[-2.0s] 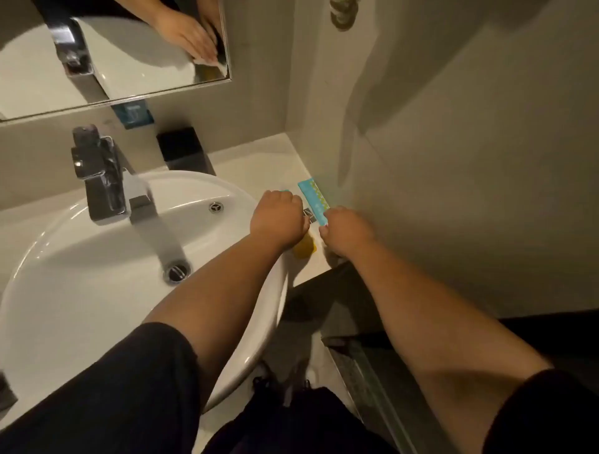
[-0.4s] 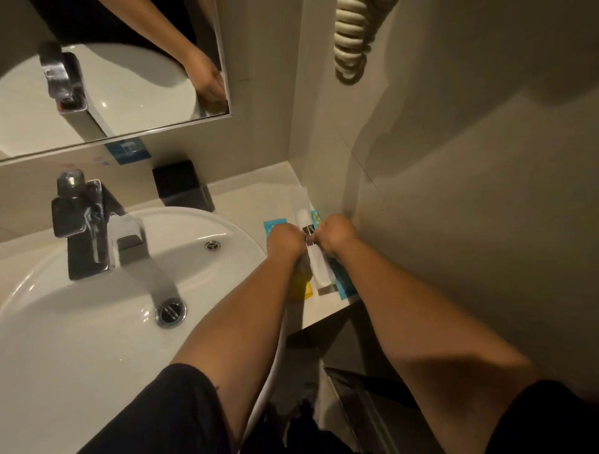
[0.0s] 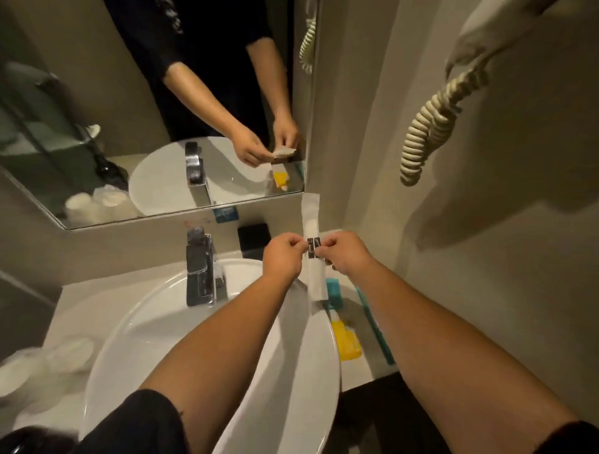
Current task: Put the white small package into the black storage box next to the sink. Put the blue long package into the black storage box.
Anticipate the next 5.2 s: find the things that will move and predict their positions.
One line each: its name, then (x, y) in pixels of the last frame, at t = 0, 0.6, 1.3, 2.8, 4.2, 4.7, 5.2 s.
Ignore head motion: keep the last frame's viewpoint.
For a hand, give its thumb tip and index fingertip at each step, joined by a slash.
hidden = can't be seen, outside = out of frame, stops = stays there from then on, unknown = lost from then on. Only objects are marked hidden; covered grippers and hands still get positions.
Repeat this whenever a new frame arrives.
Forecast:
white long package with black label: (314, 247) (256, 204) (253, 232) (255, 231) (255, 231) (255, 231) hidden
long blue package with yellow dots: (376, 328) (376, 328) (376, 328) (376, 328) (368, 313) (365, 276) (278, 216)
left hand: (305, 241)/(308, 244) (245, 203)/(251, 204) (241, 228)/(246, 232) (336, 296)/(326, 281) (352, 301)/(356, 300) (349, 266)/(351, 268) (269, 208)/(272, 208)
right hand: (317, 253)/(316, 257) (258, 207)/(258, 210) (256, 229)/(257, 238) (352, 301)/(361, 288) (368, 314)/(372, 318) (361, 278)/(369, 286) (284, 222)/(287, 230)

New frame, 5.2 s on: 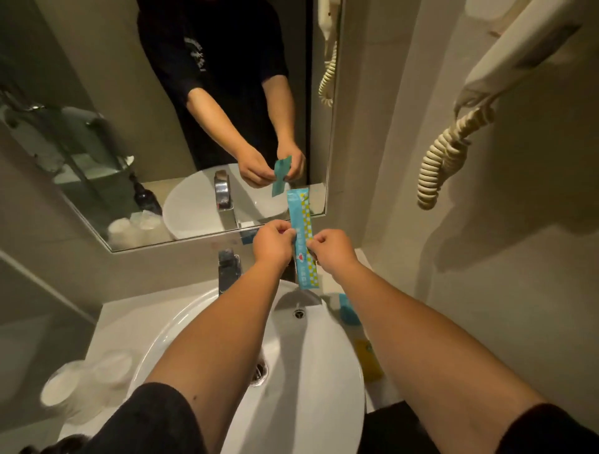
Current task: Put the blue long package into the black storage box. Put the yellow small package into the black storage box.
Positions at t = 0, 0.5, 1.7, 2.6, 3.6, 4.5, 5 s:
long blue package with yellow dots: (303, 239) (279, 217) (278, 246) (277, 237) stops
small yellow packet: (368, 360) (368, 360) (368, 360) (368, 360) (361, 315) (348, 306) (330, 260)
small blue packet: (348, 310) (348, 310) (348, 310) (348, 310) (348, 310) (332, 278) (323, 261)
left hand: (293, 231)/(296, 230) (269, 215)/(270, 214) (268, 246)/(268, 247) (309, 301)/(301, 297) (308, 307)/(302, 286) stops
right hand: (308, 244)/(311, 251) (284, 225)/(286, 232) (286, 255)/(290, 260) (362, 286)/(361, 294) (362, 307)/(366, 306) (350, 297)/(356, 297) (334, 255)/(333, 248)

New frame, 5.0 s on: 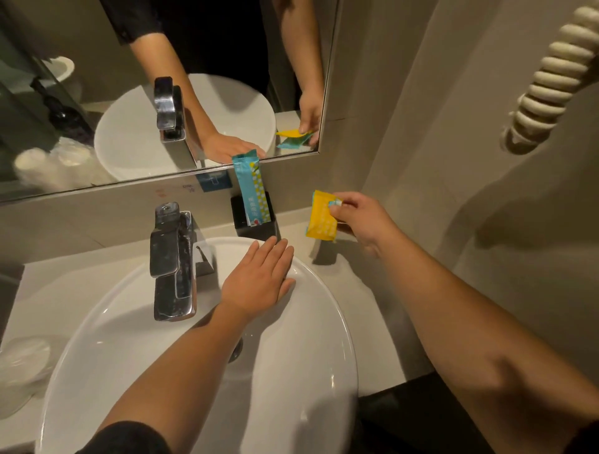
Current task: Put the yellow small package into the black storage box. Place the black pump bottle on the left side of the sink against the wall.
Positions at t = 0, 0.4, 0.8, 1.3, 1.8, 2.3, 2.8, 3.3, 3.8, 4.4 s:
small yellow packet: (323, 216) (257, 195) (256, 207) (253, 207) (250, 214) hidden hidden hidden hidden hidden
small blue packet: (314, 217) (244, 204) (244, 213) (241, 211) (239, 220) (250, 222) (248, 223) (248, 223) hidden hidden
left hand: (294, 275)/(286, 248) (290, 278)/(285, 249) (291, 276)/(286, 249) (291, 276)/(285, 251) (292, 275)/(285, 250) (291, 275)/(285, 248) (291, 277)/(284, 251) (296, 281)/(285, 245) (284, 347)/(267, 300) outside
right hand: (328, 210)/(328, 200) (263, 187)/(259, 176) (261, 197)/(257, 187) (262, 196)/(261, 189) (258, 206)/(258, 199) (261, 216)/(260, 206) (284, 217)/(284, 216) (325, 279)/(333, 243) (311, 351)/(320, 298) outside

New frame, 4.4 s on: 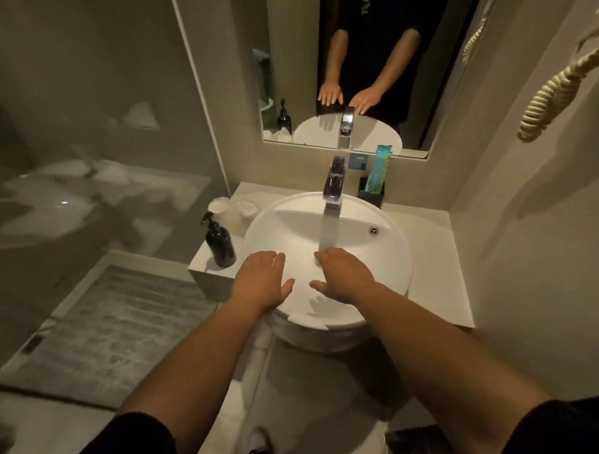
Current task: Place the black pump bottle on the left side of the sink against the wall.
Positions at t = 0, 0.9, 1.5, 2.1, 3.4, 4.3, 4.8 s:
black pump bottle: (219, 242) (219, 242) (219, 237) (227, 161) (285, 176) stops
left hand: (293, 277)/(281, 255) (205, 250)/(197, 238) (211, 243)/(207, 238) (218, 167)/(217, 157) (278, 177)/(279, 173) (272, 173)/(269, 167) (258, 179)/(256, 172)
right hand: (308, 282)/(315, 257) (220, 248)/(230, 228) (219, 244)/(224, 231) (227, 171)/(232, 157) (284, 181)/(288, 173) (285, 180)/(299, 168) (274, 180)/(284, 175)

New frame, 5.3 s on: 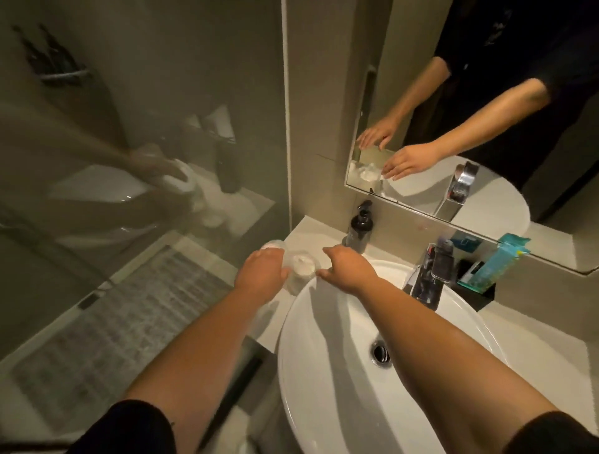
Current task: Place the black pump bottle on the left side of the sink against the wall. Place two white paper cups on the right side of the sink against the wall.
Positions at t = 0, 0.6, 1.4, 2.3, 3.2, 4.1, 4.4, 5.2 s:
white paper cup in plastic wrap: (302, 269) (303, 267) (317, 240) (491, 385) (527, 315) (521, 309) stops
left hand: (289, 265)/(281, 258) (298, 279)/(294, 274) (307, 250)/(305, 242) (474, 390)/(474, 370) (526, 320)/(517, 313) (520, 319)/(502, 305) (527, 336)/(514, 320) (454, 427)/(431, 395)
right hand: (317, 270)/(325, 256) (299, 281)/(306, 270) (310, 253)/(318, 238) (485, 404)/(504, 386) (531, 331)/(537, 313) (534, 329)/(560, 310) (559, 364)/(578, 348) outside/(509, 418)

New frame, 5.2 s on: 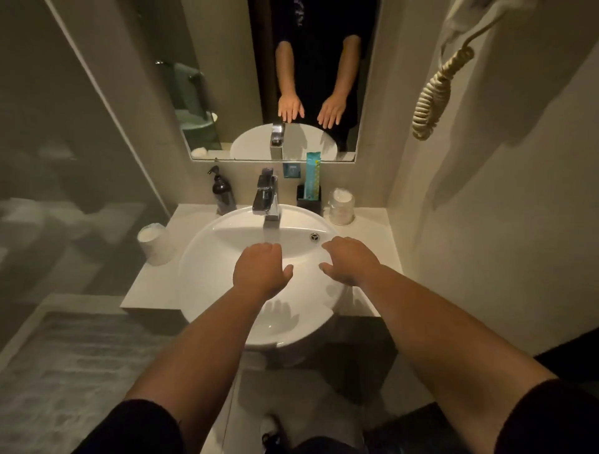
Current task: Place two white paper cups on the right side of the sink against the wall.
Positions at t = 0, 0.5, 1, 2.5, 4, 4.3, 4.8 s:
white paper cup in plastic wrap: (155, 243) (155, 243) (155, 243) (151, 224) (374, 211) stops
left hand: (291, 263)/(278, 257) (189, 284)/(171, 279) (138, 260)/(126, 257) (144, 236)/(140, 228) (363, 217)/(362, 210) stops
right hand: (319, 263)/(324, 247) (230, 277)/(234, 258) (170, 253)/(179, 236) (150, 234)/(156, 223) (371, 222)/(377, 215) (368, 220)/(377, 214) (373, 221)/(378, 213)

